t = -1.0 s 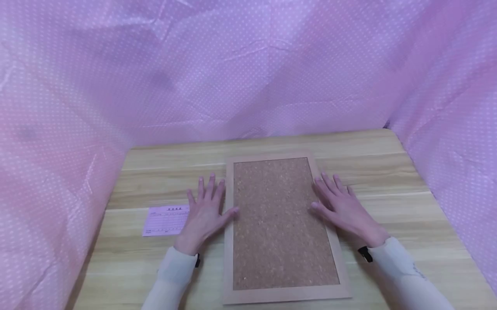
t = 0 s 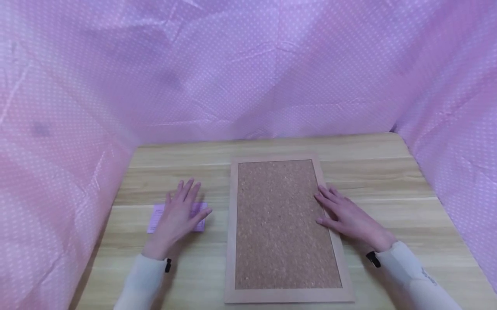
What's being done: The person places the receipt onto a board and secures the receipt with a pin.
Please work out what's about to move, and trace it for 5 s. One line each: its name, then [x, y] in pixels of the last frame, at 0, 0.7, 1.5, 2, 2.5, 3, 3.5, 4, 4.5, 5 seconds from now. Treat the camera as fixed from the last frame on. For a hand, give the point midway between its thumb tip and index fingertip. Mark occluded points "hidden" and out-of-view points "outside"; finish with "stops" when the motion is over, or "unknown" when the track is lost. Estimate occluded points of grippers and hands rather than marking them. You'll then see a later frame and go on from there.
pink paper receipt: [178, 218] [178, 218] [178, 218] [178, 218] [177, 218] [177, 215] [178, 211] [184, 206] [198, 201] [221, 198]
left hand: [201, 198] [172, 200] [162, 208] [158, 211] [158, 214] [159, 215] [160, 210] [166, 206] [177, 203] [201, 201]

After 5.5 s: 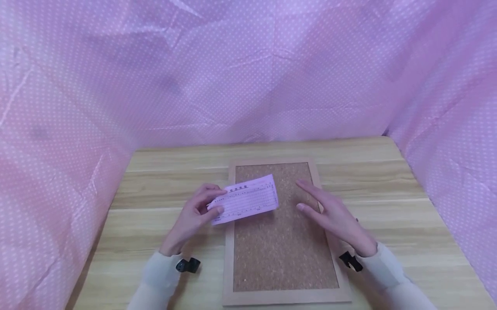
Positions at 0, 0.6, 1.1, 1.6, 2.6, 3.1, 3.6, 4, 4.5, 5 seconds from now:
pink paper receipt: [243, 200] [260, 201] [267, 202] [271, 203] [274, 201] [275, 198] stops
left hand: [222, 203] [241, 204] [247, 204] [247, 205] [245, 201] [249, 196] stops
right hand: [297, 196] [291, 190] [293, 194] [298, 195] [301, 195] [302, 193] [303, 190] [303, 187] [300, 187] [297, 189]

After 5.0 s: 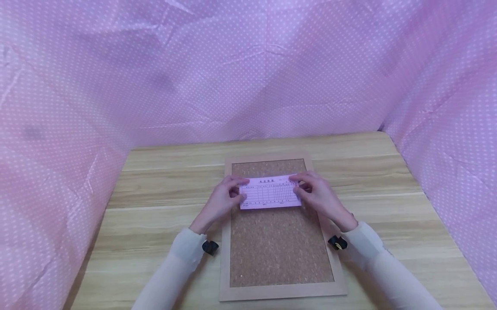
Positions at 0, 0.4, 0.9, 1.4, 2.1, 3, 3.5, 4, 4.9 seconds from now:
left hand: [245, 191] [246, 193] [247, 194] [248, 196] [248, 198] stops
right hand: [292, 186] [292, 187] [291, 189] [292, 190] [292, 191] [293, 194] [321, 188] [348, 190] [356, 210]

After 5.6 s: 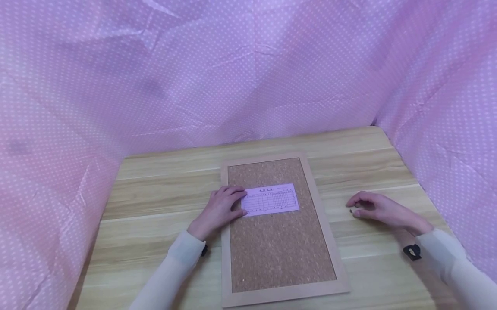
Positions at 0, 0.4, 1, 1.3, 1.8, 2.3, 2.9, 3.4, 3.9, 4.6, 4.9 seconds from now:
small dark push pin: [350, 211] [350, 211] [351, 211] [352, 211] [350, 203] [341, 194] [331, 187] [315, 185] [296, 182] [275, 184] [270, 185]
right hand: [351, 212] [351, 212] [351, 213] [353, 212] [352, 205] [343, 196] [332, 188] [316, 184] [297, 182] [274, 183] [269, 185]

